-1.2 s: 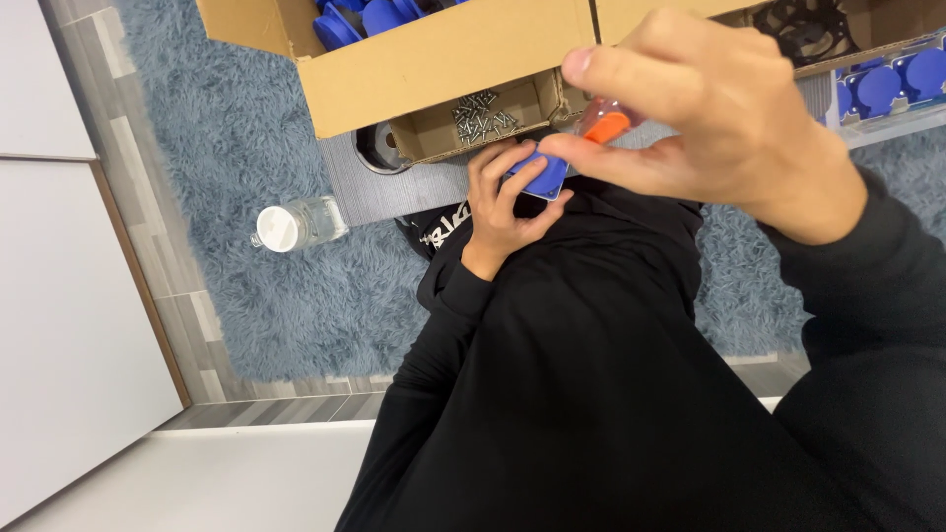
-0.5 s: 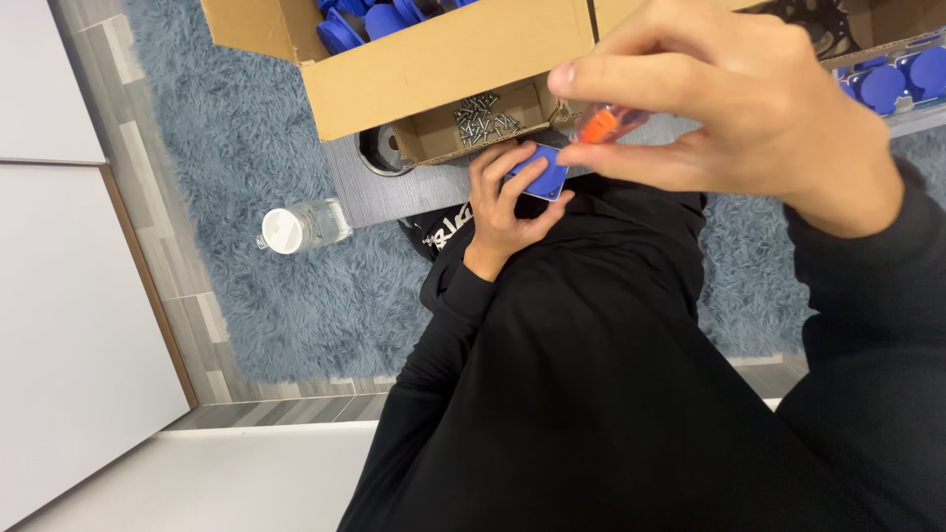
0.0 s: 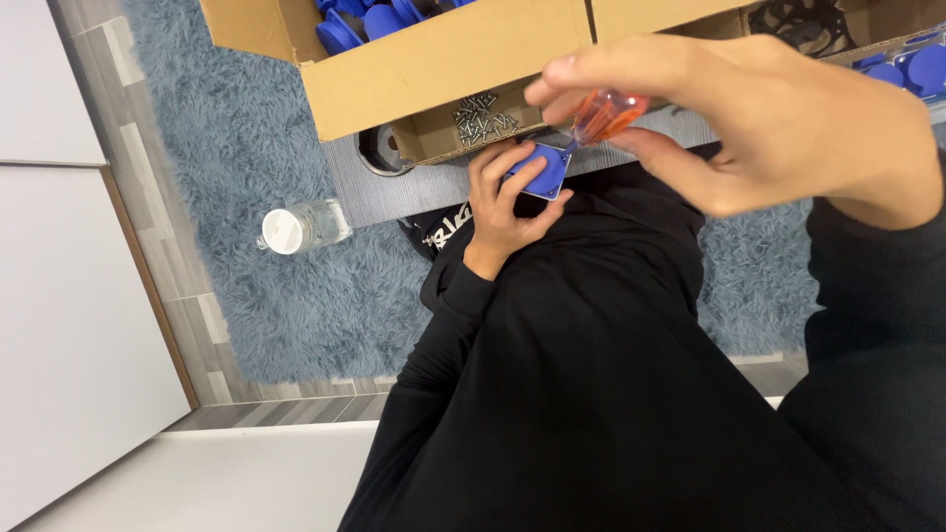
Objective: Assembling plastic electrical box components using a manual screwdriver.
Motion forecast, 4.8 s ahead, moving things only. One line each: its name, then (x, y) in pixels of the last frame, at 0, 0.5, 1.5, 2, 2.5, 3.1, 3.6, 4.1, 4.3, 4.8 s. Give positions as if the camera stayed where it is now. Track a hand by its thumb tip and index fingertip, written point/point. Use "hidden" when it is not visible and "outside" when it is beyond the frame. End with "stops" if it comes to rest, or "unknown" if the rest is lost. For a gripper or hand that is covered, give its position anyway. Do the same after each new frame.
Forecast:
screwdriver with orange and clear handle: (602, 118) (594, 127) (596, 122) (602, 130) (594, 121) (599, 135) (595, 132) (587, 103) (588, 102) (594, 110)
right hand: (631, 145)/(572, 70) (552, 129)/(555, 69) (548, 122)/(567, 61) (635, 144)/(562, 80) (546, 120)/(565, 70) (623, 164)/(564, 101) (552, 155)/(550, 82) (592, 127)/(545, 49) (557, 117)/(552, 39) (626, 136)/(559, 60)

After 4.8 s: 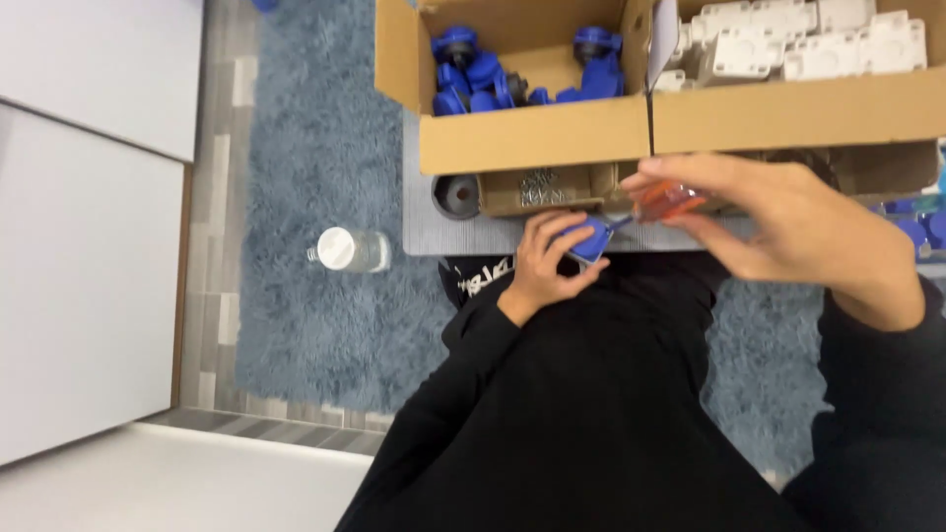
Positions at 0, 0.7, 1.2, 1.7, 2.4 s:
screwdriver with orange and clear handle: (661, 202) (652, 208) (669, 226) (661, 222) (729, 225)
left hand: (603, 256)/(591, 225) (604, 262)/(590, 233) (606, 267)/(593, 238) (605, 273)/(592, 244) (607, 274)/(593, 246)
right hand: (678, 229)/(647, 162) (660, 231)/(636, 156) (623, 211)/(662, 172) (627, 233)/(657, 176) (709, 228)/(815, 188)

